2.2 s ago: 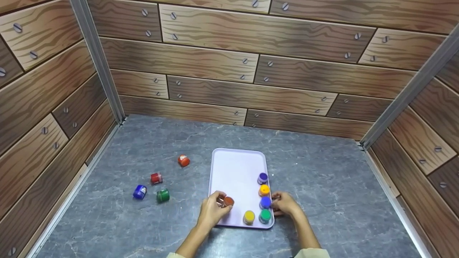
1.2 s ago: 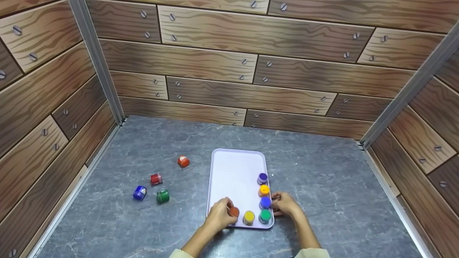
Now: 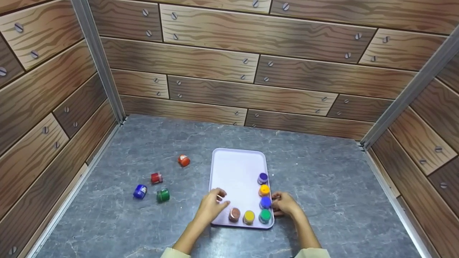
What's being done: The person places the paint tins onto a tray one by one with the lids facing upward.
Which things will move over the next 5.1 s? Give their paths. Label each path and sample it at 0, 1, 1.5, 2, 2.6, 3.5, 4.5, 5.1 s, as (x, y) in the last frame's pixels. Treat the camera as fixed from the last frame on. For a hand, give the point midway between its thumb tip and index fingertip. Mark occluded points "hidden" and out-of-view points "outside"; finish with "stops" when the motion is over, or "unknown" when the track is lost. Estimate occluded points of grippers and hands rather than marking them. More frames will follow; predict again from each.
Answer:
dark green paint tin: (163, 195) (163, 193) (164, 193) (165, 192) (168, 192) (173, 191) (175, 189) (180, 188)
left hand: (234, 201) (185, 187) (170, 191) (171, 191) (173, 187) (181, 190) (186, 192) (191, 189)

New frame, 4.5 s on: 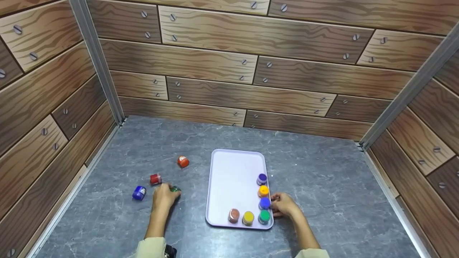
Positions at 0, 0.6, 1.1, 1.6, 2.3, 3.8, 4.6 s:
dark green paint tin: (174, 191) (179, 190) (187, 190) (197, 192) (208, 197) (218, 211) (219, 211)
left hand: (185, 193) (191, 190) (198, 189) (207, 191) (218, 198) (227, 213) (217, 197)

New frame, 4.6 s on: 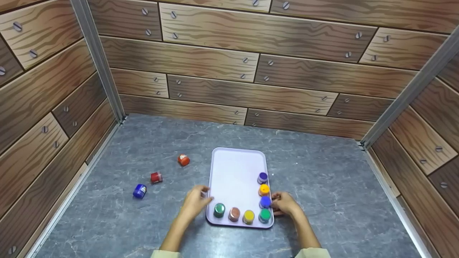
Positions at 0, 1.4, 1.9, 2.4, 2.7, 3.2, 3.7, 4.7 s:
dark blue paint tin: (140, 191) (140, 190) (146, 190) (149, 190) (151, 186) (153, 184) stops
left hand: (218, 196) (147, 190) (150, 190) (157, 190) (159, 187) (161, 184) (160, 185) (163, 187)

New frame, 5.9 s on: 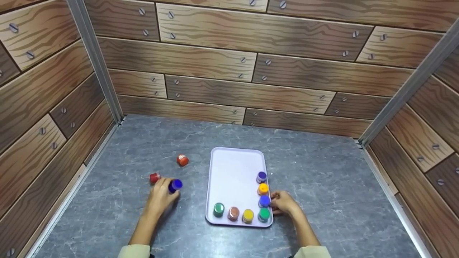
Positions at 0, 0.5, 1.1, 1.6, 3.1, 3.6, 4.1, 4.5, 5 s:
dark blue paint tin: (175, 186) (185, 184) (197, 184) (205, 186) (216, 195) stops
left hand: (185, 187) (194, 186) (205, 186) (215, 187) (223, 193) (198, 175) (170, 171) (167, 175) (167, 179)

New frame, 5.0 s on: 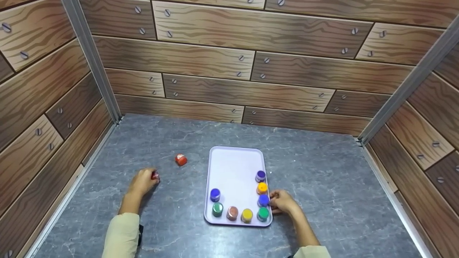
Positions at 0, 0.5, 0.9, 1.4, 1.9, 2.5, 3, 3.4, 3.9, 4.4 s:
red paint tin: (155, 176) (155, 176) (160, 174) (169, 175) (179, 175) (189, 174) (196, 174) (201, 174) (209, 174) (214, 177)
left hand: (166, 179) (167, 180) (171, 178) (180, 178) (190, 177) (201, 176) (206, 177) (211, 177) (219, 176) (224, 179)

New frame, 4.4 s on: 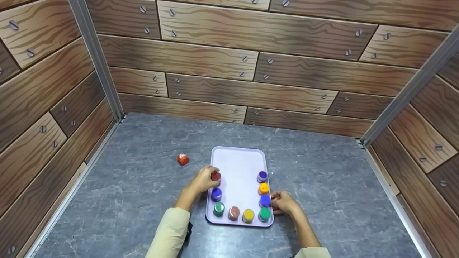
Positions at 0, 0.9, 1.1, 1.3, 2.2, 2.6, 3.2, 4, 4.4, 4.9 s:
red-orange paint tin: (183, 159) (183, 159) (183, 159) (183, 159) (183, 160) (186, 162) (189, 162) (187, 160) (190, 157) (196, 155)
left hand: (226, 179) (216, 170) (202, 161) (192, 159) (191, 163) (196, 164) (195, 162) (193, 161) (197, 160) (204, 158)

